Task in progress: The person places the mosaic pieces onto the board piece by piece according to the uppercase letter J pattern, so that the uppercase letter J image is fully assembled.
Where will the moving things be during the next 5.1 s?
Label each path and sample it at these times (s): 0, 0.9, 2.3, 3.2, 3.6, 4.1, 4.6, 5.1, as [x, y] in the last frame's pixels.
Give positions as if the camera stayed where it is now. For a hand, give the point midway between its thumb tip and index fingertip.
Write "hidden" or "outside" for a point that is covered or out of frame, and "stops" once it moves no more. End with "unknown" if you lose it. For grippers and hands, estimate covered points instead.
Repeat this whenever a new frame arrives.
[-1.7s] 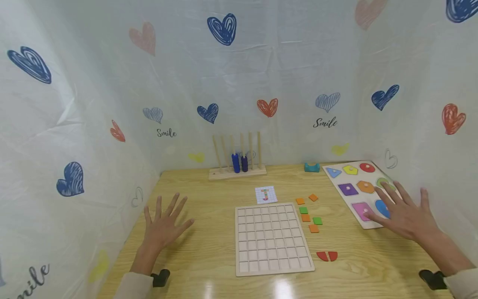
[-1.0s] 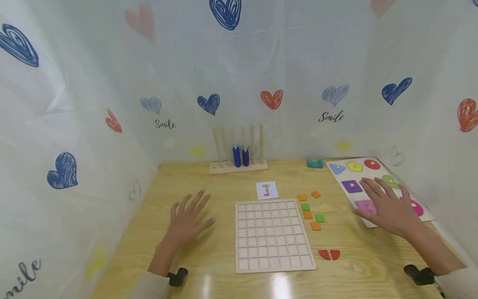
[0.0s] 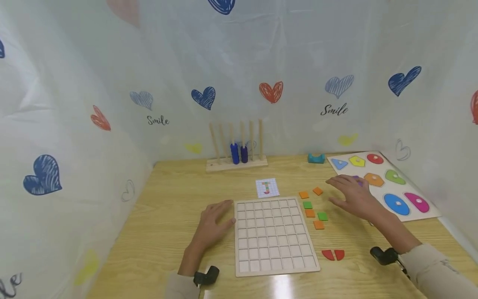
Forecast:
orange square mosaic tile: [304, 195] [304, 195] [303, 192] [298, 193] [293, 194] [284, 196] [277, 199] [271, 202]
right hand: [328, 192] [312, 192] [303, 195] [299, 197] [293, 198] [285, 199] [278, 202] [271, 204]

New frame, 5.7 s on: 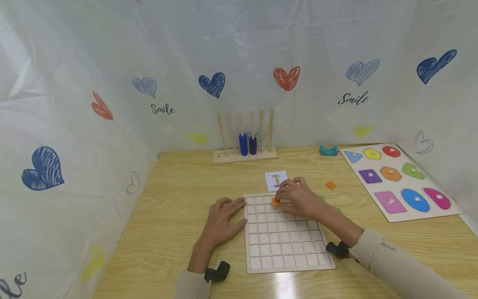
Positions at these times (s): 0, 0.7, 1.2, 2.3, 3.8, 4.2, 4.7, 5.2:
right hand: [275, 206] [270, 209] [268, 210] [292, 205] [322, 192] [326, 188] [328, 188] [331, 189]

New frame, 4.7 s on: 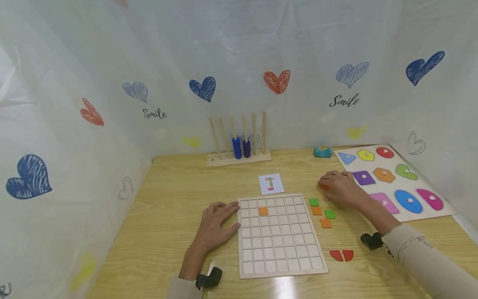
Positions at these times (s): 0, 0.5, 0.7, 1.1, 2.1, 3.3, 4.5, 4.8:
orange square mosaic tile: [324, 187] [325, 189] [325, 190] [322, 190] [314, 193] [303, 198] [294, 202] [290, 203]
right hand: [321, 190] [324, 192] [324, 193] [322, 194] [313, 198] [302, 202] [292, 206] [288, 207]

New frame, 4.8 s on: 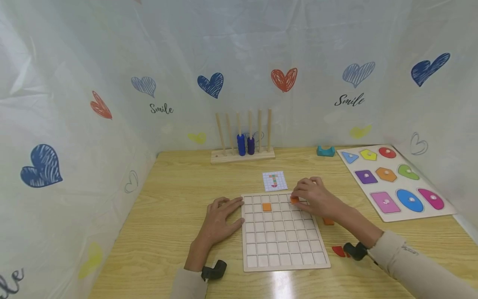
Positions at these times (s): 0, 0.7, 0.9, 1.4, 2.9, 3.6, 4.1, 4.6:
orange square mosaic tile: [294, 200] [288, 204] stops
right hand: [292, 204] [285, 208] [283, 208] [283, 210] [309, 204] [317, 201] stops

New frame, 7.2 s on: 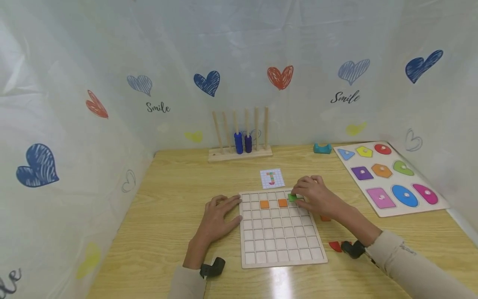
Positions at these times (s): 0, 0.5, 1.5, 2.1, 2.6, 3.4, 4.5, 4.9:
green square mosaic tile: [292, 198] [289, 199] [280, 201] [275, 203] stops
right hand: [293, 201] [289, 202] [278, 205] [275, 206] [274, 206] [283, 206] [308, 209] [317, 213]

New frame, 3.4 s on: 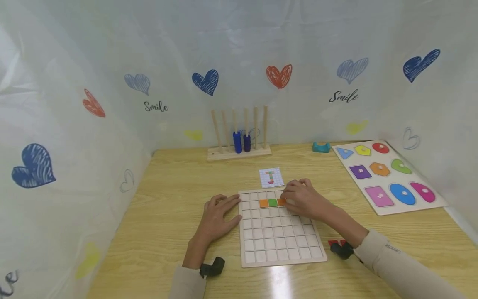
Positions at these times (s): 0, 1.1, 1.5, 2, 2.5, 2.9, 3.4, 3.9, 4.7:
orange square mosaic tile: hidden hidden hidden hidden [325, 214] [325, 214] [323, 213] [315, 209] [302, 208]
right hand: [282, 205] [307, 208] [316, 212] [319, 214] [321, 216] [322, 219] [320, 217] [312, 213] [299, 212]

